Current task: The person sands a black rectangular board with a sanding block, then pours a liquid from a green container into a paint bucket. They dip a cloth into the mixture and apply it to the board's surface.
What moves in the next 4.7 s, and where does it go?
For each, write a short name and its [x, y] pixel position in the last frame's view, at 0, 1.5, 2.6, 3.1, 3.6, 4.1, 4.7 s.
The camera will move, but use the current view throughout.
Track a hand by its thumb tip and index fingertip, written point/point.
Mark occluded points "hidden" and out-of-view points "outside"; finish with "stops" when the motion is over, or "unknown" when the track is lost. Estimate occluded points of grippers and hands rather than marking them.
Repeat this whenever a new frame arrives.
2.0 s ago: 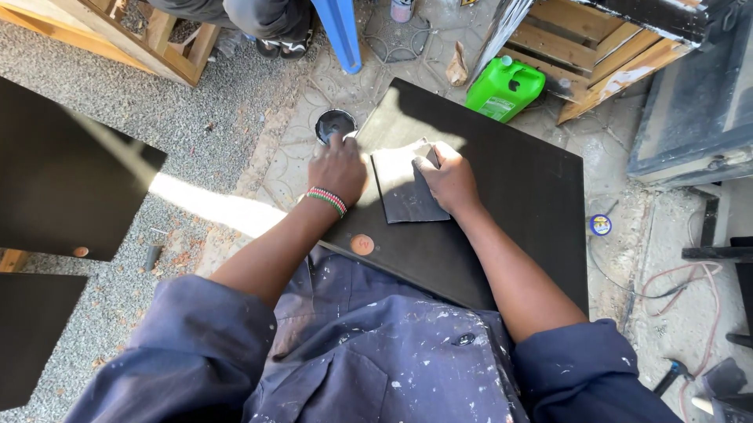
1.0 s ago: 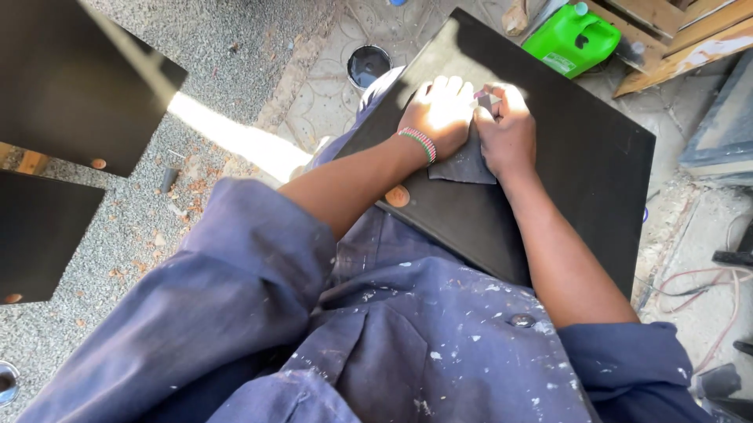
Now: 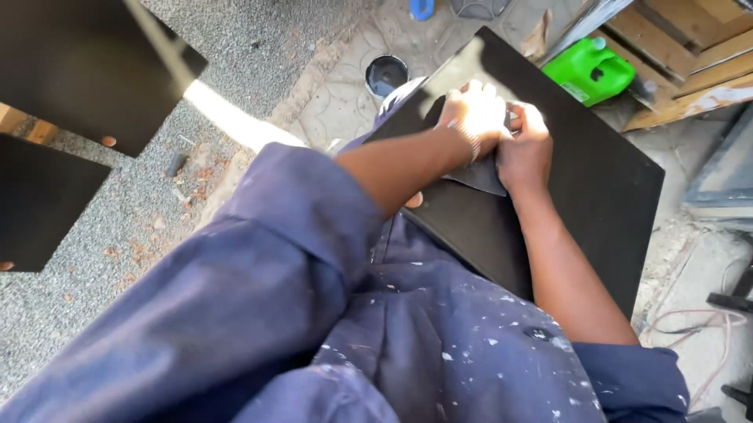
black rectangular board: [527, 182] [543, 146] [533, 162] [532, 165] [529, 150] [543, 145] [526, 145]
grey and purple sandpaper sheets: [480, 168] [503, 52] [606, 203] [632, 217] [604, 216] [644, 225] [698, 256]
left hand: [498, 115]/[488, 106] [437, 89]/[417, 72] [529, 238]/[532, 182] [485, 227]/[491, 178] [524, 191]/[526, 159] [553, 263]/[568, 232] [605, 253]/[597, 241]
right hand: [503, 119]/[508, 106] [448, 84]/[458, 75] [585, 201]/[601, 172] [576, 222]/[581, 204] [523, 222]/[548, 198] [595, 226]/[586, 210] [658, 280]/[668, 266]

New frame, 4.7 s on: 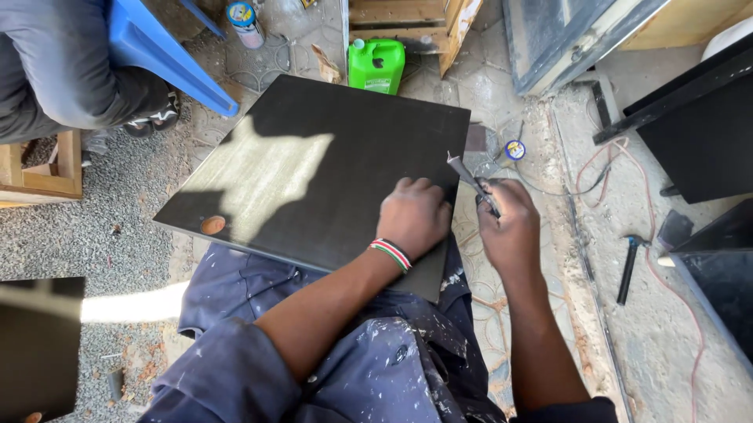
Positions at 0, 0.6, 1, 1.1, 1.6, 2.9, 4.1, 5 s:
black rectangular board: [332, 182] [331, 200] [324, 214] [324, 219] [338, 222] [422, 117] [329, 330] [346, 354]
grey and purple sandpaper sheets: [471, 180] [431, 109] [395, 103] [392, 110] [377, 77] outside stops
left hand: [445, 209]/[437, 204] [414, 183]/[416, 197] [361, 112]/[367, 122] [358, 82]/[355, 82] [349, 94]/[350, 100] [274, 65]/[296, 109] [304, 344]/[319, 343] [258, 303]/[294, 313]
right hand: [483, 205]/[480, 191] [437, 104]/[441, 108] [397, 104]/[399, 99] [394, 107]/[394, 103] [386, 71]/[392, 78] outside [276, 263]/[255, 252] [264, 258]/[255, 250]

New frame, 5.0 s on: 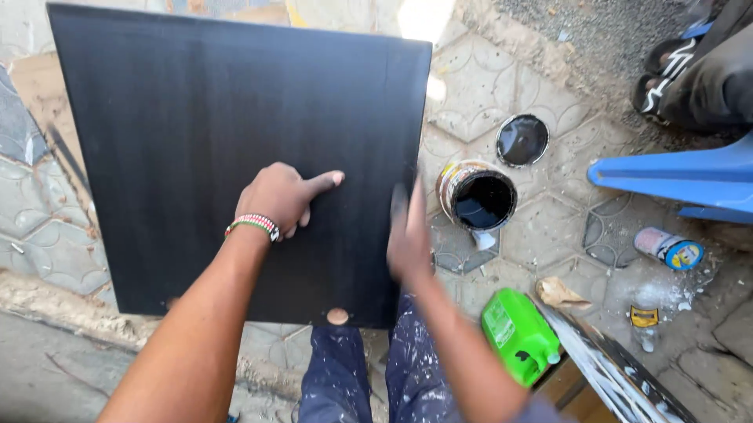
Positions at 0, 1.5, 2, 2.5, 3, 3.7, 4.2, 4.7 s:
black rectangular board: [247, 176] [299, 247] stops
orange cloth dauber with black tip: outside outside outside outside [585, 400] [483, 281] [489, 262] [530, 252]
small white plastic cup: [484, 240] [484, 240] [484, 240] [484, 240] [484, 240] [484, 240] [506, 247] [571, 241]
left hand: [343, 172]/[300, 222] [564, 420]/[547, 405] outside outside [521, 342]/[510, 355] [473, 281]/[470, 270] [515, 272]/[507, 265] [483, 243]/[474, 238]
right hand: [398, 192]/[418, 169] [557, 354]/[563, 339] outside outside [605, 395]/[592, 391] [486, 265]/[491, 255] [500, 255]/[501, 250] [542, 233]/[528, 237]

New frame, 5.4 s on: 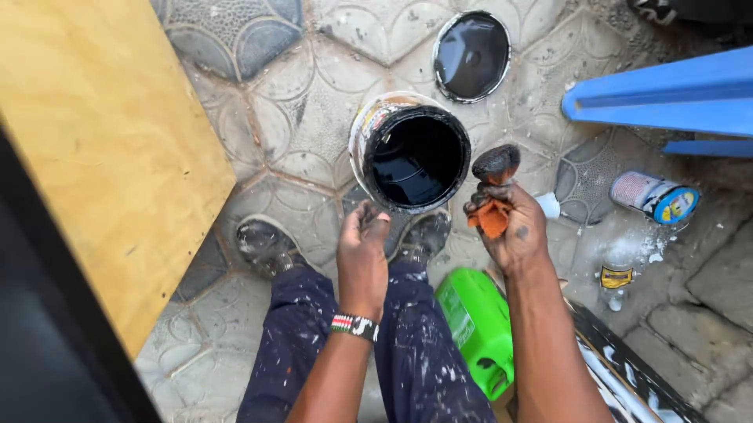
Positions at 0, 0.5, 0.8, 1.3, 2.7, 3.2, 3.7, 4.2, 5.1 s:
orange cloth dauber with black tip: [493, 190] [469, 146] [463, 151] [461, 182] [549, 368] [628, 287] [591, 261] [559, 236] [453, 226]
bucket of black paint: [412, 153] [406, 150] [404, 153] [397, 170] [404, 154] stops
green plastic jerrycan: [475, 329] [475, 329] [475, 329] [475, 329] [466, 321] [502, 227] [483, 208] [486, 189] [486, 260]
small white cap: [523, 370] [523, 370] [523, 370] [523, 370] [523, 370] [498, 253] [476, 234] [511, 244] [418, 232]
left hand: [382, 213]/[364, 201] [392, 204]/[359, 194] [387, 188]/[353, 180] [387, 204]/[343, 182] [504, 327]/[503, 319] [515, 252]/[499, 258] [486, 232]/[476, 243] [511, 241]/[494, 248] [407, 246]/[410, 260]
right hand: [485, 187]/[487, 179] [467, 140]/[459, 131] [456, 151]/[450, 143] [458, 178]/[438, 183] [486, 371]/[489, 364] [531, 286]/[529, 283] [515, 257]/[509, 243] [523, 240]/[520, 241] [481, 236]/[476, 230]

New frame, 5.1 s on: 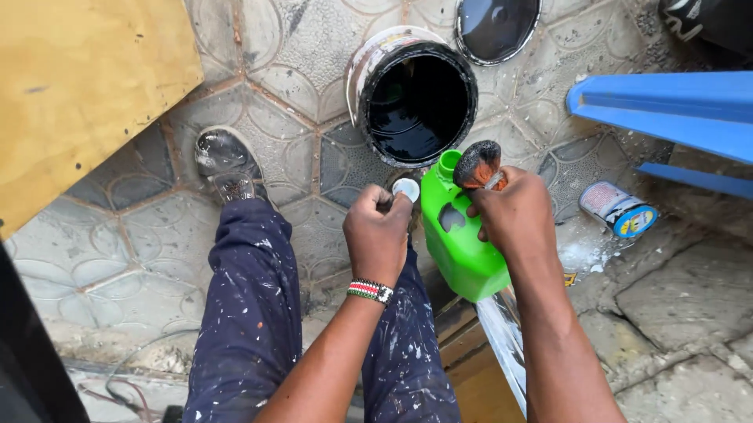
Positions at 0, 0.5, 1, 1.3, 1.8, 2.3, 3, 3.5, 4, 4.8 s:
orange cloth dauber with black tip: [479, 168] [462, 153] [463, 143] [465, 141] [465, 146] [546, 219] [561, 265] [562, 235] [573, 223] [426, 187]
green plastic jerrycan: [465, 235] [460, 242] [465, 248] [469, 252] [466, 241] [505, 190] [515, 195] [526, 185] [531, 180] [520, 212]
small white cap: [406, 189] [400, 194] [398, 195] [399, 197] [400, 200] [450, 225] [547, 240] [559, 214] [543, 212] [552, 233]
left hand: [396, 197]/[394, 213] [391, 202]/[390, 214] [390, 203]/[389, 215] [391, 204]/[389, 215] [394, 206]/[391, 219] [441, 227]/[434, 223] [544, 233]/[537, 227] [557, 208]/[551, 205] [547, 207]/[521, 210] [446, 188]/[439, 207]
right hand: [478, 203]/[473, 197] [465, 185]/[479, 166] [463, 175]/[484, 153] [466, 170]/[481, 154] [466, 175]/[466, 182] [532, 226]/[534, 221] [538, 249]/[556, 247] [541, 217]/[552, 218] [555, 204]/[555, 209] [452, 220]/[448, 195]

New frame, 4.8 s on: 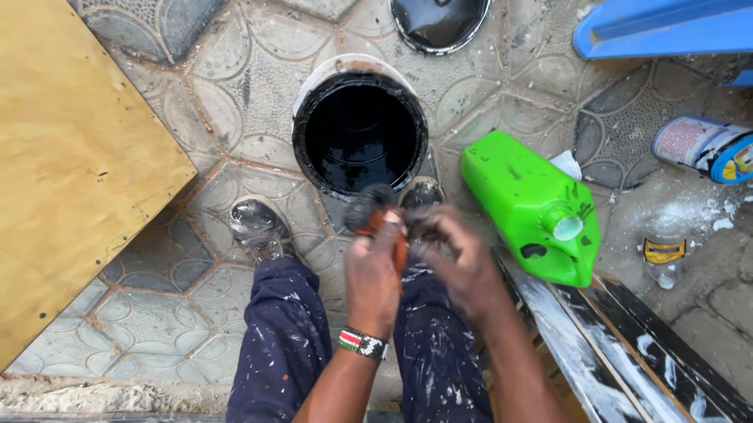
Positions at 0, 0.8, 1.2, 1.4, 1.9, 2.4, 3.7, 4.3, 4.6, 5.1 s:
orange cloth dauber with black tip: [379, 223] [257, 197] [233, 198] [225, 199] [206, 212] [227, 213] [249, 213] [241, 212] [236, 214] [199, 224]
bucket of black paint: [359, 129] [360, 140] [360, 154] [352, 161] [340, 141] [341, 138] [335, 138] [332, 137] [336, 137] [370, 179]
left hand: [396, 221]/[407, 237] [268, 185]/[279, 196] [248, 182]/[260, 189] [236, 186]/[248, 186] [219, 197]/[231, 193] [269, 213]/[247, 203] [287, 205]/[270, 200] [270, 200]/[267, 202] [263, 198]/[265, 208] [224, 204]/[228, 213]
right hand: [420, 251]/[413, 222] [421, 119]/[418, 115] [415, 152]/[407, 130] [412, 180]/[406, 151] [400, 185]/[407, 164] [408, 140]/[407, 112] [391, 161]/[386, 127] [389, 171]/[383, 128] [397, 172]/[396, 129] [403, 258]/[422, 218]

